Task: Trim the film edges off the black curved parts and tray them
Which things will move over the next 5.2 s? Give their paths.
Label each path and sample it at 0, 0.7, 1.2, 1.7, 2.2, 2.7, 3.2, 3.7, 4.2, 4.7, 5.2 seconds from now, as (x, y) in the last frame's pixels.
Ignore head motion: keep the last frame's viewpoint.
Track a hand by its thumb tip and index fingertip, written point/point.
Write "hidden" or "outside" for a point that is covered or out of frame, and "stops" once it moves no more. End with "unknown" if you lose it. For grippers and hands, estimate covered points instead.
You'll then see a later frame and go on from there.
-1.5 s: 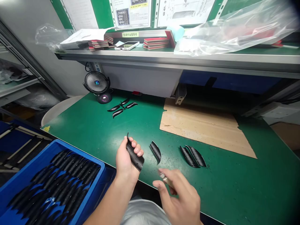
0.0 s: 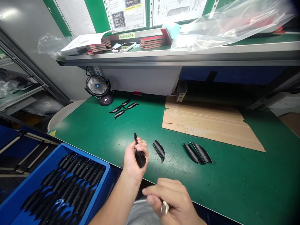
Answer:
utility knife: (165, 207) (180, 161) (160, 175) (159, 174) (179, 174) (179, 189) (173, 206) (157, 178) (198, 165) (181, 177) (175, 177)
black curved part: (140, 156) (148, 148) stops
black curved part: (159, 151) (161, 166) (148, 155) (147, 158) (145, 157) (143, 157) (143, 160) (142, 157) (137, 148) (148, 149) (148, 149)
black curved part: (192, 153) (192, 153) (192, 153) (192, 153) (192, 153) (192, 153) (192, 153) (192, 153) (191, 154) (170, 171) (158, 160)
left hand: (139, 141)/(139, 139) (168, 144)/(174, 155) (139, 130)/(146, 139) (135, 133)/(146, 146) (134, 135)/(139, 140) (142, 141)/(141, 140) (141, 141)/(139, 141) (135, 132)/(139, 137) (138, 136)/(139, 135) (174, 150)/(177, 162) (139, 138)/(142, 156)
right hand: (150, 194)/(144, 195) (187, 163)/(175, 149) (164, 178)/(156, 179) (163, 177)/(160, 185) (169, 178)/(174, 168) (165, 178)/(164, 186) (153, 201)/(150, 192) (162, 186)/(155, 171) (191, 161)/(192, 156) (187, 178)/(173, 167) (178, 183)/(170, 166)

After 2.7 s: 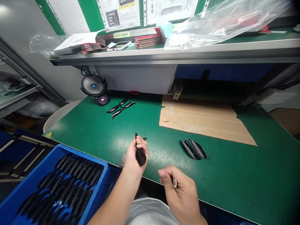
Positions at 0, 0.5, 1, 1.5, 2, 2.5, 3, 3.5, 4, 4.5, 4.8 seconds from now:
utility knife: (174, 183) (168, 198) (153, 174) (194, 161) (177, 172) (171, 172) (162, 172) (165, 171) (181, 174) (197, 183) (192, 173)
black curved part: (140, 154) (140, 157) (139, 154) (135, 146) (144, 146) stops
black curved part: (188, 150) (188, 150) (188, 150) (187, 150) (166, 167) (155, 156) (151, 162) (152, 164) (157, 165) (150, 147) (155, 149)
left hand: (139, 139)/(138, 138) (137, 139)/(136, 139) (131, 130)/(135, 135) (135, 134)/(136, 134) (170, 147)/(173, 157) (135, 136)/(139, 153) (129, 141)/(135, 159) (130, 143)/(136, 160) (140, 139)/(142, 158) (145, 132)/(141, 139) (152, 134)/(149, 141)
right hand: (161, 173)/(160, 181) (149, 195)/(146, 186) (158, 181)/(151, 166) (187, 157)/(188, 152) (183, 173)/(169, 163) (174, 178)/(166, 162) (166, 175)/(166, 189) (168, 174)/(163, 176) (163, 166)/(163, 170) (172, 171)/(171, 174) (172, 162)/(169, 170)

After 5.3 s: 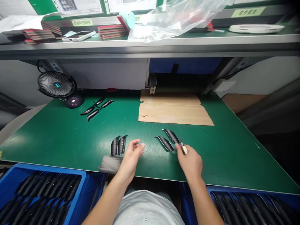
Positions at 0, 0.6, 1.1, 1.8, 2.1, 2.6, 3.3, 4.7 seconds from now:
utility knife: (184, 148) (157, 160) (139, 163) (139, 160) (143, 160) (162, 161) (157, 164) (178, 153)
black curved part: (114, 146) (114, 146) (114, 146) (114, 146) (114, 146) (114, 146) (114, 146) (105, 189)
black curved part: (172, 136) (135, 149) (118, 155) (117, 157) (121, 154) (130, 155) (143, 158) (164, 142)
left hand: (144, 142)/(140, 141) (128, 125)/(129, 140) (104, 134)/(109, 153) (106, 139)/(109, 157) (109, 137)/(109, 152) (123, 139)/(120, 149) (133, 142)/(140, 149) (123, 177)/(128, 183)
right hand: (178, 145)/(179, 148) (151, 160)/(148, 153) (141, 167)/(134, 161) (143, 163)/(136, 161) (148, 166)/(140, 156) (151, 152)/(149, 150) (152, 160)/(152, 161) (136, 182)/(128, 170)

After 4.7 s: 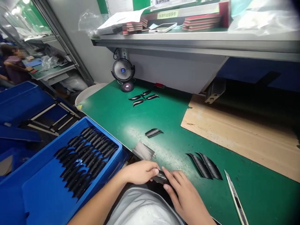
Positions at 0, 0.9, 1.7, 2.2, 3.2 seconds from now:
black curved part: (160, 177) (145, 159) (138, 147) (139, 146) (152, 160)
left hand: (159, 173)/(160, 180) (127, 131)/(128, 131) stops
right hand: (167, 185)/(162, 168) (151, 164)/(144, 153) (148, 155)/(146, 147) (149, 157)/(146, 148) (156, 166)/(153, 154)

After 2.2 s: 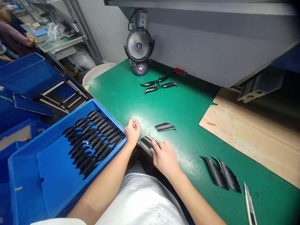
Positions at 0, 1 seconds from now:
black curved part: (149, 142) (164, 162)
right hand: (158, 155)/(156, 145) (166, 166)/(164, 153)

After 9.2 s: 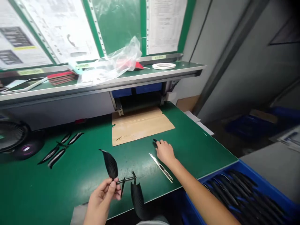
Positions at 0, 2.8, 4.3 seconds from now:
utility knife: (162, 168) hidden (110, 203)
black curved part: (110, 164) (80, 201) (77, 200)
black curved part: (138, 201) hidden (94, 172)
black curved part: (155, 144) (107, 170) (140, 158)
left hand: (119, 181)/(119, 181) (79, 207)/(82, 187) (63, 186)/(74, 188)
right hand: (157, 149)/(156, 145) (97, 174)/(103, 161) (110, 203)/(110, 214)

